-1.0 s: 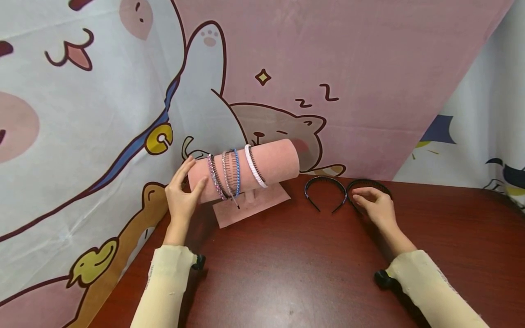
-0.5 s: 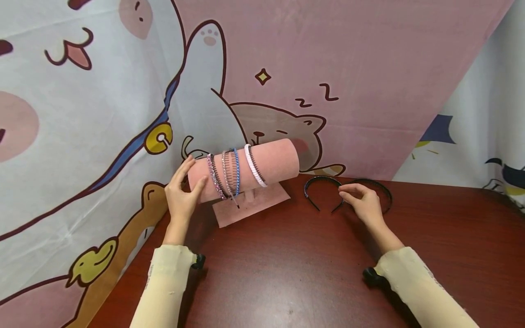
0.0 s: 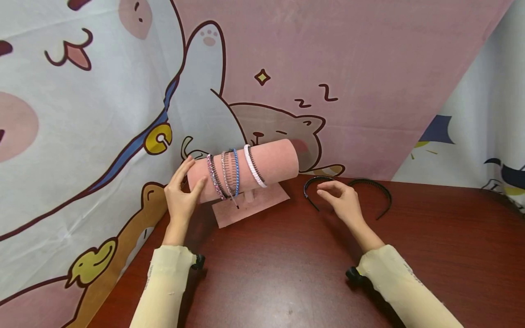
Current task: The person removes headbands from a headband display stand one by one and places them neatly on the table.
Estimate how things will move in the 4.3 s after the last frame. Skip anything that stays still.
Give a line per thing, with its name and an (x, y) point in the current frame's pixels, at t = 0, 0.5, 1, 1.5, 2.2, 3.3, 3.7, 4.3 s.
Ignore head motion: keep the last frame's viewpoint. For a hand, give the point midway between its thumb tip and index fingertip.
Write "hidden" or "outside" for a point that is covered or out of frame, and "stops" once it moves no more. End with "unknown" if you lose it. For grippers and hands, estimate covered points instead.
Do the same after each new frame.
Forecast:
pale pink wrapped headband: (251, 166) (251, 166) (251, 166) (254, 163) (269, 155) (285, 148) (290, 147) (299, 143)
right hand: (325, 188) (297, 188) (270, 186) (270, 185) (283, 179) (301, 173) (306, 172) (314, 172)

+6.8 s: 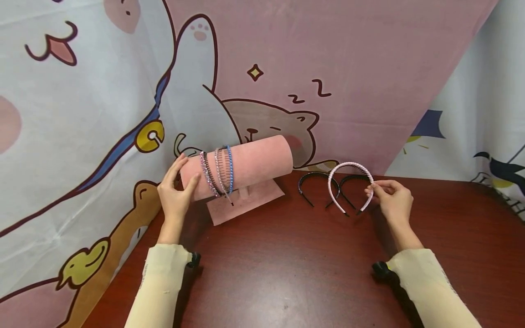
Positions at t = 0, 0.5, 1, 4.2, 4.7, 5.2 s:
pale pink wrapped headband: (350, 164) (371, 167) (384, 169) hidden (405, 181) (405, 181)
right hand: (378, 183) (402, 189) (416, 193) unknown

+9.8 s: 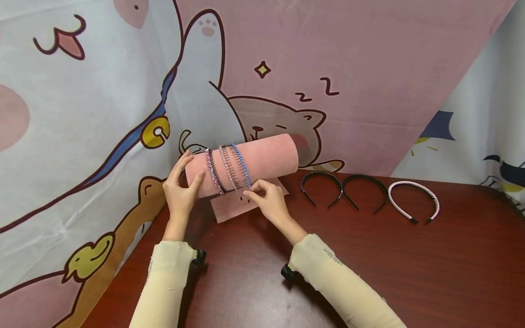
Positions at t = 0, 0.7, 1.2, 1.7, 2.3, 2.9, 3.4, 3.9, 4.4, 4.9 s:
blue toothed headband: (244, 164) (266, 151) (277, 147) (292, 144) (311, 135) (354, 146) (405, 151) (455, 165) (482, 177) (467, 176)
right hand: (252, 193) (276, 182) (287, 178) (299, 171) (319, 166) (348, 166) (379, 171) (408, 179) (431, 189) (457, 200)

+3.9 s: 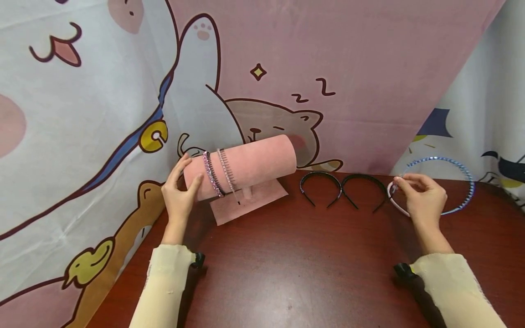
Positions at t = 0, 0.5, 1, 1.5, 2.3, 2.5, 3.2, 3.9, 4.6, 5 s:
blue toothed headband: (452, 162) (480, 173) (465, 173) (477, 182) (472, 187) stops
right hand: (406, 177) (430, 187) (455, 197) (466, 207) (462, 210) (459, 209) (462, 207) (452, 201) (430, 200) (418, 198)

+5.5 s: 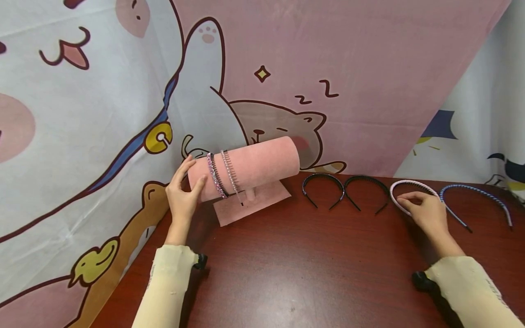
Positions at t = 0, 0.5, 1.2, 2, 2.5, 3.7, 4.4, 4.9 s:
thin pink toothed headband: (229, 170) (229, 170) (229, 170) (229, 170) (229, 170) (259, 152) (291, 127) (317, 130)
right hand: (407, 199) (388, 195) (346, 196) (295, 201) (257, 202) (275, 178) (313, 157) (341, 163)

